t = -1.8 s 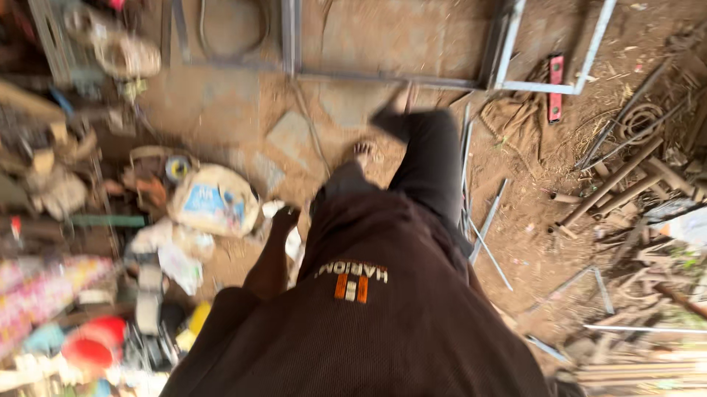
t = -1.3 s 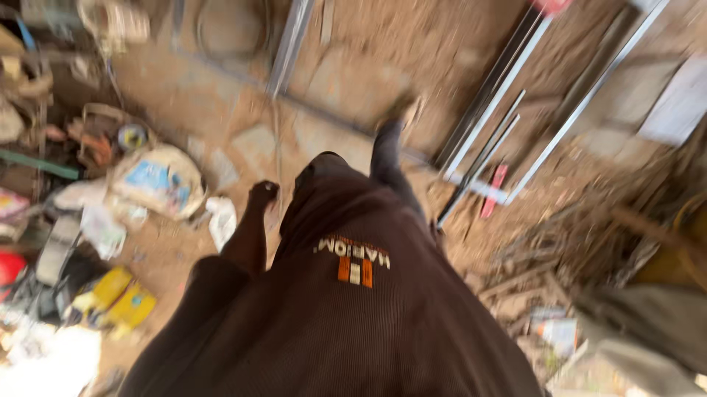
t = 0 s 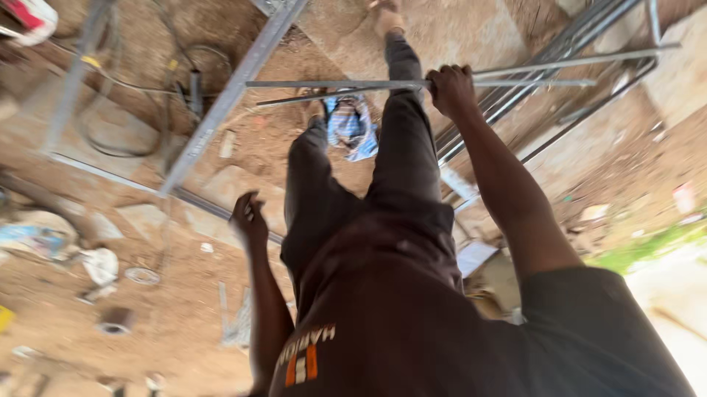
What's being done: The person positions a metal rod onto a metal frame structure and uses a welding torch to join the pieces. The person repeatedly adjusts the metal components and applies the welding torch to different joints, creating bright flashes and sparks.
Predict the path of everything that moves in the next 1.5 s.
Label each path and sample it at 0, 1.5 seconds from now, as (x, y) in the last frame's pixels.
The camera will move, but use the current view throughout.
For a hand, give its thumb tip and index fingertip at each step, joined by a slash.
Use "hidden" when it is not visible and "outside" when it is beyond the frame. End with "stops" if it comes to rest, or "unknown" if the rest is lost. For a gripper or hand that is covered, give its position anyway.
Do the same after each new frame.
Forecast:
thin metal rod: (420, 84) (275, 89)
thin metal rod: (475, 74) (347, 69)
left hand: (254, 199)/(256, 193) (280, 91)/(272, 88)
right hand: (431, 84)/(429, 81) (289, 8)/(280, 1)

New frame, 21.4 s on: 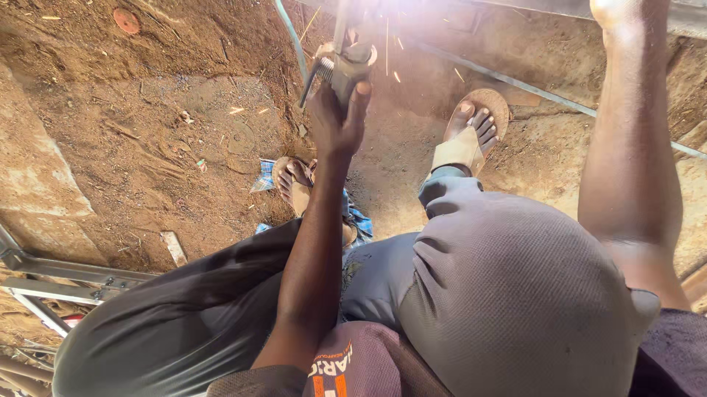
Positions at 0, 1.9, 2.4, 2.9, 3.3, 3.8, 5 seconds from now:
welding torch with cable: (346, 68) (108, 55) (109, 68) (116, 34) (306, 35) outside (693, 216)
left hand: (365, 88)/(345, 85) (152, 61)/(111, 70) (117, 57)/(87, 68) (142, 27)/(115, 28) (292, 169)/(218, 49) outside unknown

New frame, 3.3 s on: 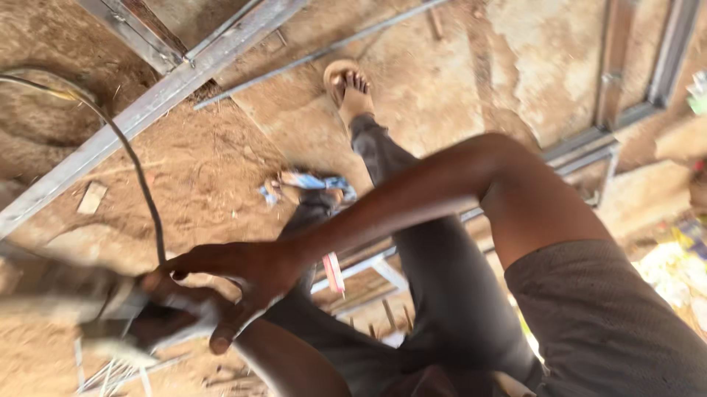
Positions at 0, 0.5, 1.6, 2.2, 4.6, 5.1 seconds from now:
thin metal rod: (223, 26) (223, 26) hidden (263, 35) hidden (230, 107)
welding torch with cable: (105, 303) (502, 205) outside outside outside outside
left hand: (156, 332)/(112, 299) (510, 273)/(487, 224) unknown
right hand: (224, 353)/(157, 275) (448, 260)/(456, 203) outside outside unknown

